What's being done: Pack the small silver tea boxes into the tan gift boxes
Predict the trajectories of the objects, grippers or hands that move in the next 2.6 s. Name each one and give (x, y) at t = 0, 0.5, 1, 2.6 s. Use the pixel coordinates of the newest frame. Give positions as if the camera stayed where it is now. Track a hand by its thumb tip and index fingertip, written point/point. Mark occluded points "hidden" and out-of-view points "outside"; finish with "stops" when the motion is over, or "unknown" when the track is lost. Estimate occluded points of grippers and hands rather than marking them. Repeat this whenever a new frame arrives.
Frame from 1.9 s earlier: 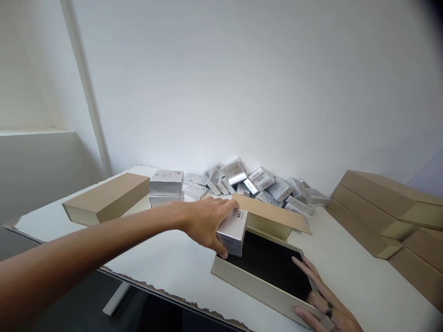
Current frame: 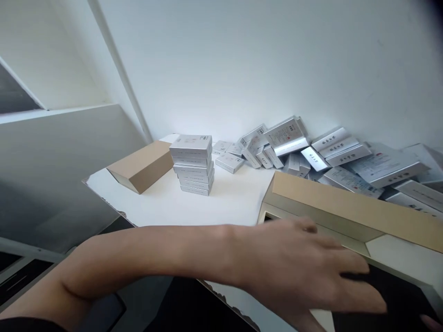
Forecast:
tan gift box: hidden hidden (346, 247) (331, 238)
stack of silver tea boxes: (192, 150) (204, 151) outside outside
left hand: outside/(360, 292) (205, 165)/(212, 137) outside outside/(348, 319)

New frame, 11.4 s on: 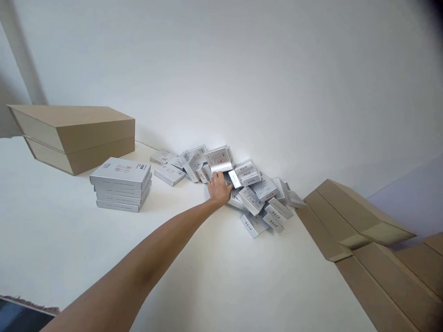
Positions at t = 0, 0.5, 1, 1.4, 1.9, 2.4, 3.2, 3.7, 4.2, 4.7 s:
small silver tea box: hidden hidden (177, 234) (177, 233) (191, 242) (165, 258) (168, 278) (187, 286) (187, 282) (181, 287)
small silver tea box: hidden hidden (192, 267) (197, 262) (200, 268) (159, 287) (165, 311) (180, 318) (181, 309) (177, 318)
small silver tea box: (254, 224) (254, 224) (254, 224) (254, 224) (254, 224) (254, 224) (248, 235) (208, 253) (191, 259) (190, 262)
small silver tea box: (274, 219) (274, 219) (274, 219) (274, 219) (274, 219) (274, 219) (274, 219) (274, 219) (258, 233) (255, 229)
left hand: (230, 181)/(224, 176) (221, 189)/(213, 183) (166, 279)/(169, 211) (172, 255)/(171, 225) (187, 285)/(183, 244) (158, 293)/(159, 256) (158, 313)/(157, 269) (169, 331)/(177, 277) (173, 319)/(171, 251) (174, 319)/(171, 260)

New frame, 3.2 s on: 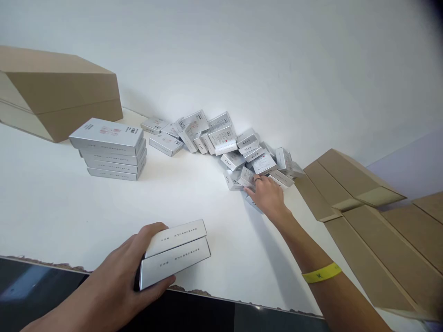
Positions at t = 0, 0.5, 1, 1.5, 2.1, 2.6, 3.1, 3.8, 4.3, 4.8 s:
small silver tea box: (176, 237) (195, 243) (195, 240) (189, 244) (190, 255) (191, 256) (192, 258) (193, 267) (195, 264) (200, 264)
small silver tea box: (175, 263) (190, 268) (190, 262) (188, 268) (187, 284) (187, 285) (189, 287) (189, 296) (192, 292) (195, 294)
small silver tea box: (254, 200) (218, 212) (198, 220) (196, 223) (198, 232) (198, 234) (199, 235) (200, 241) stops
small silver tea box: (275, 189) (275, 189) (260, 201) (256, 197) (260, 206) (254, 226) (248, 251) (205, 216) (203, 222) (201, 222)
left hand: (169, 264)/(164, 230) (180, 277)/(184, 236) (183, 268)/(176, 214) (184, 269)/(178, 222) (180, 282)/(175, 230) unknown
right hand: (247, 186)/(253, 180) (239, 207)/(236, 207) (251, 209)/(256, 190) (250, 202)/(257, 195) (255, 214)/(260, 216) (248, 226)/(255, 200) (245, 247)/(248, 226) (213, 225)/(212, 205) (230, 328)/(227, 208) (198, 329)/(225, 214)

